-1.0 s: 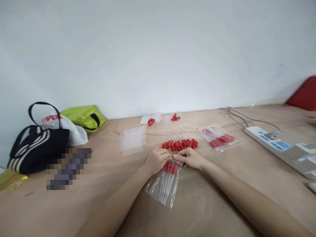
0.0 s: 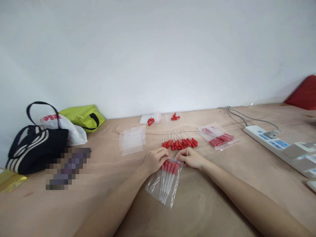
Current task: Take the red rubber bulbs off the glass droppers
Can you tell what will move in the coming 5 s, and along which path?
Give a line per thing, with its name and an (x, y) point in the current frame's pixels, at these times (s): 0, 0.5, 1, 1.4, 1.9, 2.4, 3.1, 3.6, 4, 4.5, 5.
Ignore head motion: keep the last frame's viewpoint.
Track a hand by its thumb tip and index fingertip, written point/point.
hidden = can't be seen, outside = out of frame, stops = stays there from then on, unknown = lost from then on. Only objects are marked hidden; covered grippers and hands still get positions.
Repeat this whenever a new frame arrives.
clear zip bag: (165, 182) (165, 184) (165, 184) (165, 185) (166, 187) (170, 173) (167, 168) (166, 167) (165, 168) (165, 169) (167, 168)
bunch of red-bulb glass droppers: hidden hidden hidden hidden hidden hidden hidden hidden hidden (175, 167) (180, 162)
left hand: (168, 157)/(168, 160) (169, 158)/(167, 159) (170, 158)/(168, 161) (172, 159)/(172, 161) (172, 161)/(173, 165) (173, 170)/(171, 158) (169, 182)/(175, 174) (167, 177)/(172, 170) (169, 179)/(171, 163) (168, 176)/(172, 163) (168, 176)/(171, 161)
right hand: (175, 159)/(176, 162) (172, 163)/(174, 165) (176, 161)/(177, 165) (174, 162)/(177, 167) (177, 160)/(180, 165) (179, 156)/(180, 154) (177, 165)/(174, 161) (180, 176)/(177, 166) (178, 175)/(177, 166) (178, 175)/(176, 169) (180, 159)/(182, 155)

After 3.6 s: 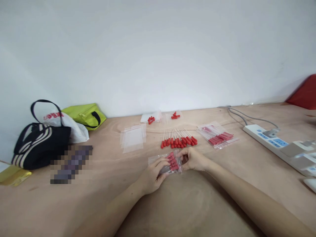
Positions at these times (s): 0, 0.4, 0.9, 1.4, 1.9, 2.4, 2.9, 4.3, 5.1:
bunch of red-bulb glass droppers: hidden hidden (174, 163) (179, 159) (207, 125) (191, 137) stops
bunch of red-bulb glass droppers: hidden hidden hidden hidden (169, 161) (169, 161) (169, 161) (171, 162) (185, 160)
left hand: (166, 174)/(172, 166) (168, 176)/(170, 160) (168, 173)/(171, 160) (167, 172)/(171, 158) (168, 173)/(172, 160) (167, 173)/(172, 161) (168, 173)/(172, 161) (164, 166)/(171, 158) (170, 179)/(173, 162)
right hand: (179, 173)/(176, 163) (177, 172)/(176, 163) (177, 172)/(175, 166) (180, 156)/(181, 153) (212, 127)/(211, 125) (195, 139)/(189, 136) (193, 145)/(189, 139) (176, 164)/(173, 162) (193, 163)/(189, 155)

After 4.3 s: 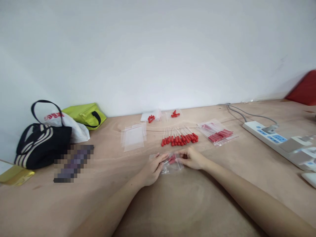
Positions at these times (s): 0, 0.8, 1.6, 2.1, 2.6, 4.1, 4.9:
clear zip bag: (167, 163) (168, 162) (167, 166) (167, 166) (166, 166) (136, 140) (133, 139)
clear zip bag: (219, 135) (219, 135) (219, 135) (219, 135) (219, 135) (219, 135) (198, 148)
bunch of red-bulb glass droppers: (171, 160) (185, 157) (165, 157) (158, 137) hidden (159, 139) (159, 139)
left hand: (165, 164)/(171, 155) (170, 176)/(173, 160) (169, 150)/(169, 151) (164, 137)/(160, 136) unknown
right hand: (176, 161)/(173, 160) (193, 160)/(189, 152) (173, 163)/(165, 161) (182, 150)/(186, 152) (174, 160)/(182, 161) (198, 133)/(200, 134) unknown

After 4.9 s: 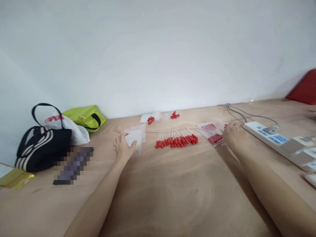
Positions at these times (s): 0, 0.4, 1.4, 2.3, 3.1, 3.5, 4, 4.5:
clear zip bag: (195, 152) (176, 165) (165, 171) (166, 176) (166, 176) (165, 176) (167, 179) (166, 169)
left hand: (134, 141)/(128, 134) (149, 141)/(146, 136) (171, 158)/(177, 154) (174, 164)/(175, 165) (176, 165)/(174, 166) (176, 165)/(174, 168) (175, 169)/(175, 166) (166, 175)/(172, 161)

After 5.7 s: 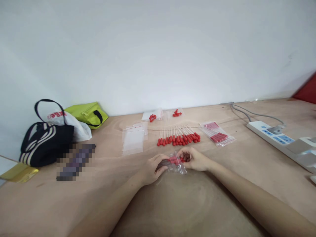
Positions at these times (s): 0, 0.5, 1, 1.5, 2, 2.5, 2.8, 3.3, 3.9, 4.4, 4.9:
bunch of red-bulb glass droppers: (177, 159) (178, 155) (182, 152) (197, 133) (164, 142) (164, 139) stops
bunch of red-bulb glass droppers: hidden hidden hidden (170, 160) (170, 160) (170, 160) (170, 160) (173, 161) (172, 161) (178, 162) (190, 125)
left hand: (166, 167)/(170, 161) (166, 167)/(170, 160) (166, 167)/(170, 160) (169, 163)/(170, 157) (167, 139)/(169, 141) unknown
right hand: (179, 167)/(178, 159) (178, 159)/(182, 153) (185, 155)/(183, 152) (201, 134)/(198, 132) (176, 155)/(170, 147) (184, 157)/(186, 158) (185, 158)/(185, 159) (185, 164)/(185, 160) (176, 165)/(177, 162) (184, 166)/(181, 163) (196, 127)/(194, 124)

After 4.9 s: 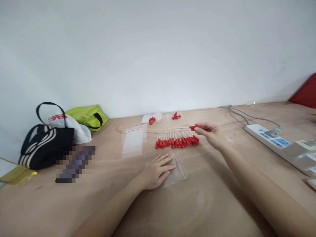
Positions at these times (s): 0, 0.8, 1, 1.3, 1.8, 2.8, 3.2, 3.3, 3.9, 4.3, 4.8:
clear zip bag: (170, 171) (132, 143) (133, 143) (134, 142) (130, 147) stops
clear zip bag of droppers: (216, 138) (216, 138) (216, 138) (215, 138) (197, 146) (167, 167) stops
bunch of red-bulb glass droppers: (189, 128) (174, 139) stops
left hand: (168, 172)/(175, 167) (129, 143)/(125, 138) (128, 143)/(121, 137) (137, 145)/(133, 138) (158, 155)/(157, 147) (177, 179)/(179, 162) (175, 162)/(181, 158) (176, 162)/(182, 158) (177, 163)/(182, 161) (176, 162)/(182, 159) (177, 163)/(181, 164)
right hand: (195, 130)/(193, 127) (173, 141)/(173, 139) (202, 136)/(208, 131) (207, 140)/(219, 132) (196, 148)/(201, 145) (179, 163)/(181, 164) (181, 162)/(182, 166) (181, 162)/(182, 166) (181, 164)/(182, 167) (181, 165)/(182, 167) (178, 166)/(183, 166)

